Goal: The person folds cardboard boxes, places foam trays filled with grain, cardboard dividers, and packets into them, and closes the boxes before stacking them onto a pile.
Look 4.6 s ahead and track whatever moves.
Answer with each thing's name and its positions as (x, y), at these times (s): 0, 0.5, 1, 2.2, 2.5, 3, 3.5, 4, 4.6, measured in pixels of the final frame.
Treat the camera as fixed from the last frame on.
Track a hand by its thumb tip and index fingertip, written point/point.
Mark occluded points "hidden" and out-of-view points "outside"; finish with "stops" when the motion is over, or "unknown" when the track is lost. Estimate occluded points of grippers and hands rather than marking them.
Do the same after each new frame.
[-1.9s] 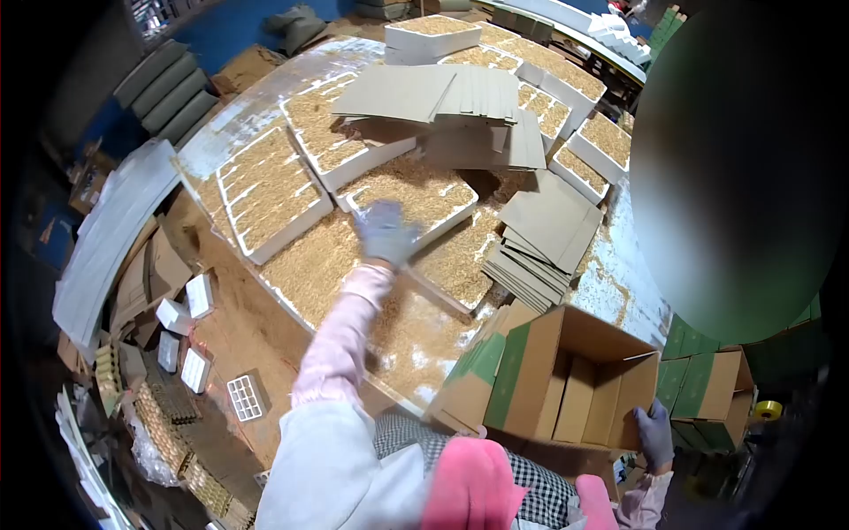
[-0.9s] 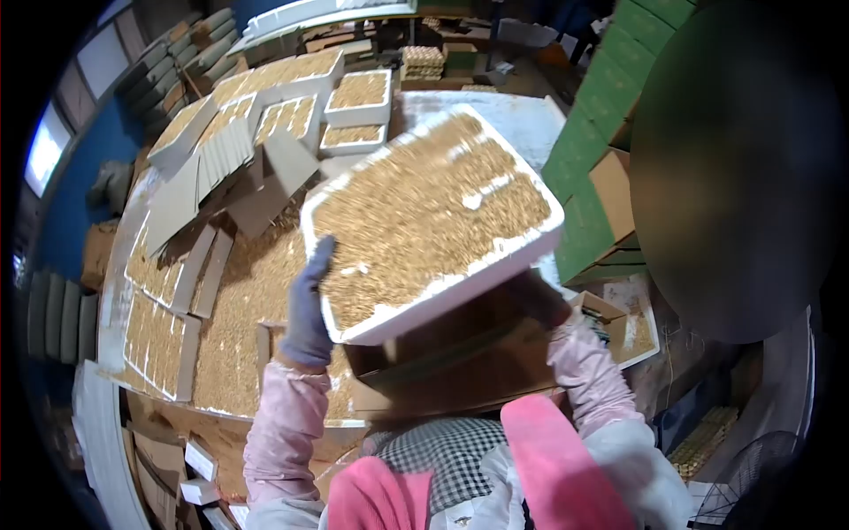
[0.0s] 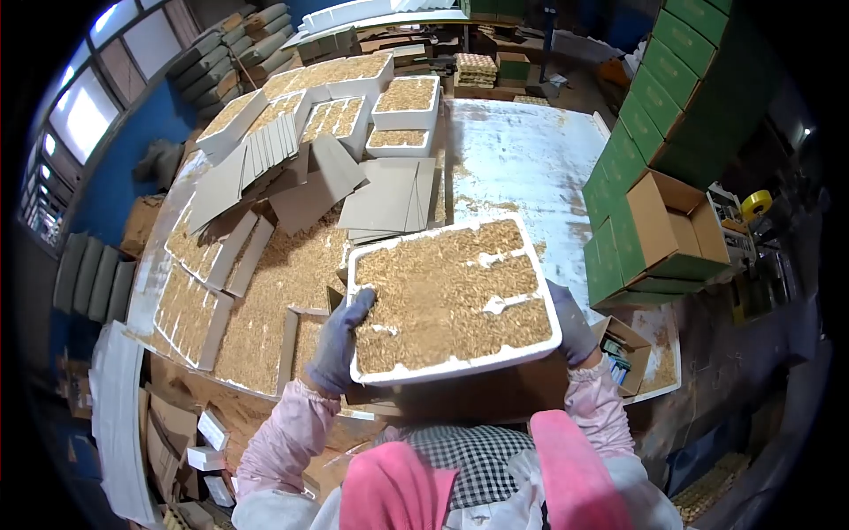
green and brown cardboard box: (451, 384) (454, 341) (443, 311) (448, 314) (448, 314) (436, 312) (442, 311) (510, 217) (679, 210)
cardboard divider sheet: (387, 196) (387, 196) (387, 196) (409, 215) (346, 185) (436, 317) hidden hidden hidden
small packet: hidden hidden hidden hidden (608, 310) (476, 285) hidden hidden hidden
left hand: (359, 296)/(376, 291) (390, 330)/(381, 292) (357, 208)/(331, 197) (362, 289)/(360, 284) (337, 287)/(329, 280) (404, 356)/(422, 349) (415, 323)/(393, 284) (441, 233)/(448, 233) (650, 218)/(646, 199)
right hand: (527, 299)/(520, 277) (531, 316)/(525, 298) (527, 313)/(524, 297) (602, 349)/(605, 348) (610, 311)/(615, 312) (471, 313)/(468, 287) (480, 319)/(494, 279) (649, 238)/(631, 226) (721, 279)/(728, 281)

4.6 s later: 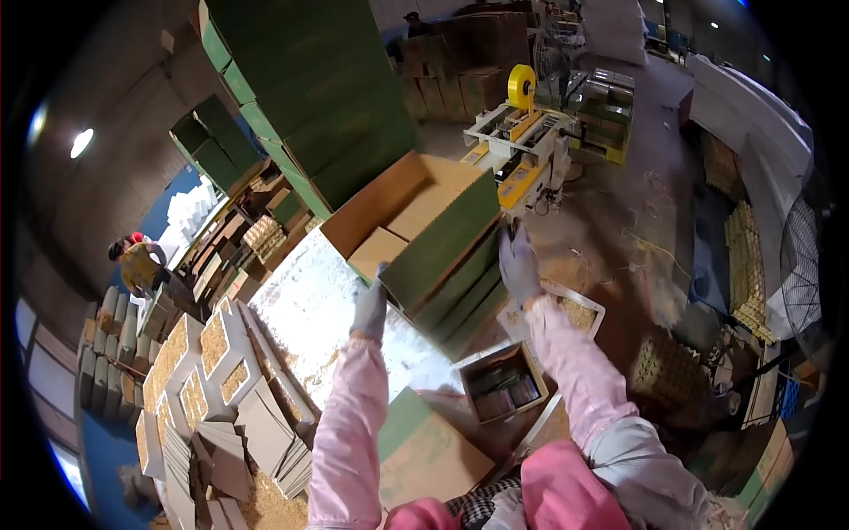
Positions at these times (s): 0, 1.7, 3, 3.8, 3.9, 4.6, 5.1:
green and brown cardboard box: (414, 232) (427, 217) stops
green and brown cardboard box: (424, 457) (362, 488) (375, 469) (379, 496) (383, 491) (339, 474) (333, 475)
white foam tray of grain: hidden outside (277, 508) (320, 440) (320, 463) (338, 471) (338, 471)
cardboard divider sheet: (269, 427) (269, 427) (269, 427) (269, 427) (269, 427) (271, 426) (226, 439)
left hand: (386, 285)/(373, 271) (315, 494)/(311, 479) (274, 522)/outside (268, 487)/(283, 473) (267, 492)/(285, 480) (265, 453)/(261, 462) (200, 447)/(199, 445)
right hand: (503, 235)/(518, 219) (334, 476)/(317, 450) (365, 440)/(365, 425) (360, 439)/(348, 429) (365, 432)/(356, 427) (362, 443)/(360, 433) (496, 404)/(509, 387)

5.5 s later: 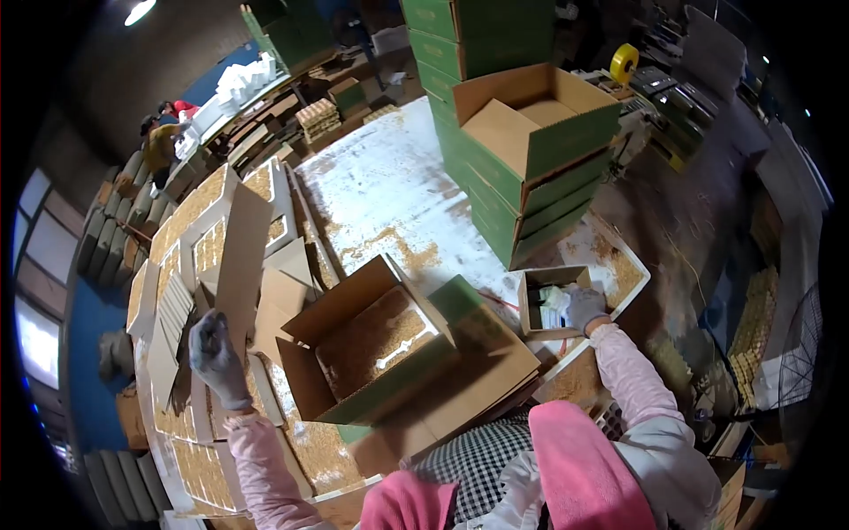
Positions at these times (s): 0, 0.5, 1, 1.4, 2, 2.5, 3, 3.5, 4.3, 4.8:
green and brown cardboard box: (367, 344) (367, 344) (367, 344) (377, 349) (431, 78) (478, 93) (565, 101) (532, 94) stops
cardboard divider sheet: (241, 265) (350, 332) (362, 350) hidden hidden hidden hidden hidden hidden hidden
small packet: (557, 305) (414, 287) hidden hidden hidden hidden hidden hidden hidden hidden
green and brown cardboard box: (458, 378) (458, 378) (458, 378) (458, 378) (458, 378) (458, 378) (458, 378) (422, 370) (394, 354) (409, 362)
left hand: (219, 322)/(214, 315) (344, 401)/(356, 387) (298, 385)/(288, 364) (343, 376)/(336, 366) (360, 173)/(369, 149) (460, 164)/(456, 142) (500, 110)/(482, 115) (400, 472)/(360, 437) (350, 384)/(317, 338) (376, 382)/(359, 357)
right hand: (565, 305)/(569, 295) (424, 309)/(413, 296) (401, 309)/(395, 288) (409, 332)/(425, 287) (615, 98)/(640, 96) (614, 129)/(613, 114) (607, 146)/(628, 129) (507, 400)/(519, 346) (385, 341)/(393, 261) (416, 317)/(406, 285)

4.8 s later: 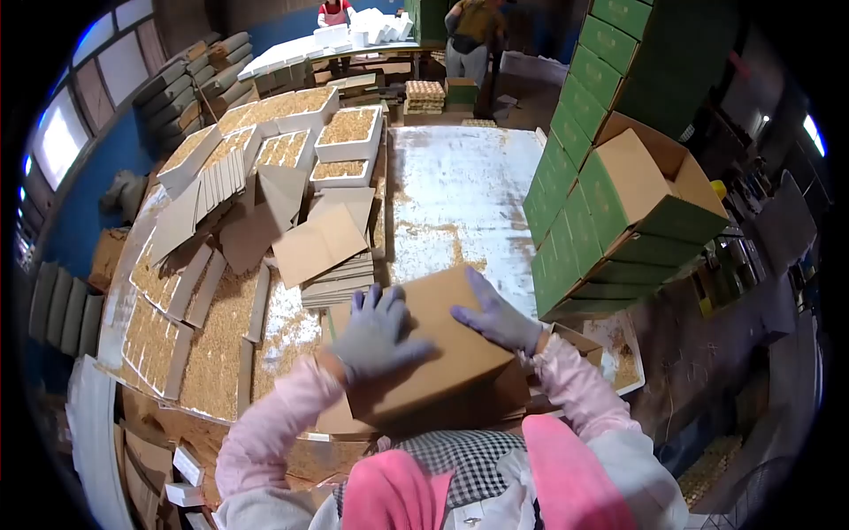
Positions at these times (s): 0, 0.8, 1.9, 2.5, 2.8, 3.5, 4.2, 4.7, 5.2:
green and brown cardboard box: (431, 347) (331, 354) (389, 332) (414, 358) (379, 325) (375, 323) (386, 323) (369, 323) (380, 329)
white foam tray of grain: (212, 368) (212, 368) (259, 299) (370, 319) (379, 329) (384, 334) hidden hidden hidden
cardboard divider sheet: (320, 245) (320, 245) (320, 245) (320, 245) (320, 245) (343, 214) (399, 311) (364, 328) hidden
small packet: hidden hidden hidden hidden hidden hidden (556, 355) (374, 338) (383, 340)
left hand: (405, 349)/(401, 319) (280, 342)/(262, 312) (190, 334)/(212, 327) (312, 294)/(326, 296) (332, 309)/(308, 282) (304, 265)/(318, 249) (361, 343)/(355, 323) (301, 318)/(303, 292) (345, 341)/(327, 327)
right hand: (469, 310)/(472, 279) (347, 344)/(338, 310) (423, 279)/(428, 279) (441, 279)/(442, 284) (442, 282)/(446, 283) (435, 267)/(437, 276) (547, 360)/(557, 356) (405, 324)/(399, 309) (420, 327)/(440, 286)

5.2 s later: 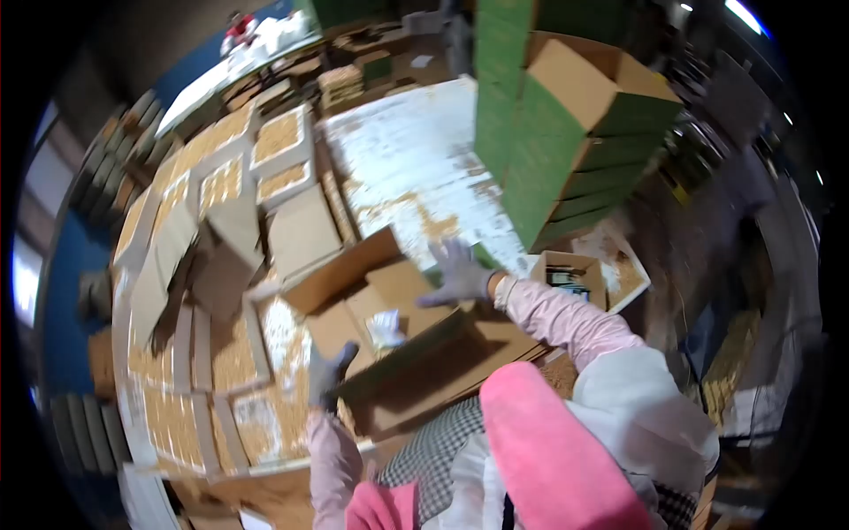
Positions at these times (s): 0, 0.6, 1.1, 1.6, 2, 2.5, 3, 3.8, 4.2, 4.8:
green and brown cardboard box: (378, 318) (417, 62) (615, 60) (592, 61) stops
green and brown cardboard box: (458, 364) (458, 364) (458, 364) (421, 335) (379, 322) (385, 297) (407, 313) (350, 338) (438, 299) (365, 316)
white foam tray of grain: (176, 428) (176, 428) (176, 428) (176, 428) (176, 428) (176, 428) (176, 428) (176, 428) (177, 423) (212, 363)
left hand: (349, 344)/(326, 337) (321, 150)/(355, 119) (595, 58)/(570, 61) (397, 425)/(348, 394) (323, 409)/(298, 392) (371, 319)/(347, 265) (394, 314)/(372, 286) (272, 370)/(252, 356) (185, 450)/(194, 455) (183, 422)/(196, 407)
right hand: (416, 302)/(420, 255) (680, 95)/(697, 86) (659, 120)/(674, 115) (513, 357)/(521, 305) (500, 298)/(483, 237) (407, 279)/(406, 211) (446, 270)/(433, 240) (395, 280)/(388, 258) (465, 248)/(449, 242) (397, 268)/(398, 265)

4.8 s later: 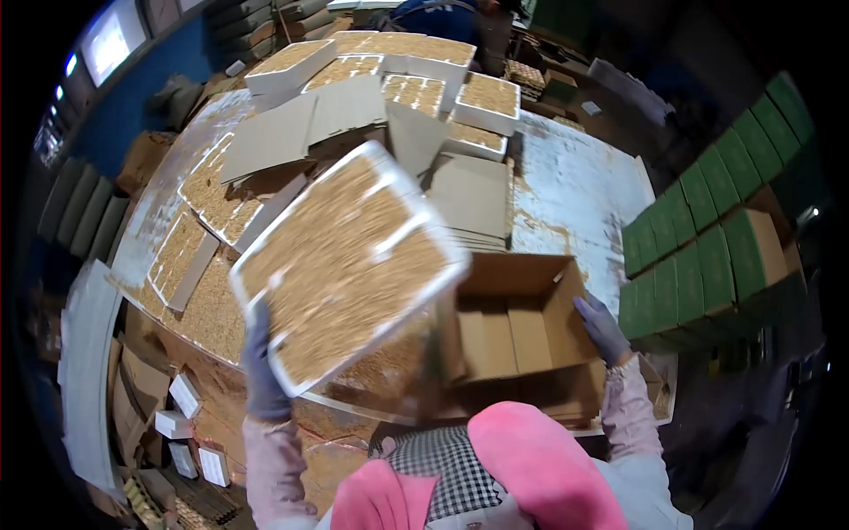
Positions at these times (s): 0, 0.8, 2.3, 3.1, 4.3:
green and brown cardboard box: (511, 318) (526, 323) (545, 326) (517, 320) (785, 239)
white foam tray of grain: (348, 268) (513, 324) hidden hidden hidden
cardboard divider sheet: (471, 196) (471, 196) (570, 342) hidden hidden
small packet: hidden hidden (580, 306) (490, 312) hidden
left hand: (262, 312)/(284, 300) (505, 322)/(473, 290) (514, 361)/(509, 349) (454, 322)/(454, 303) (760, 267)/(748, 231)
right hand: (578, 304)/(573, 299) (587, 320)/(585, 311) (615, 339)/(618, 329) (562, 335)/(565, 315) (769, 351)/(776, 342)

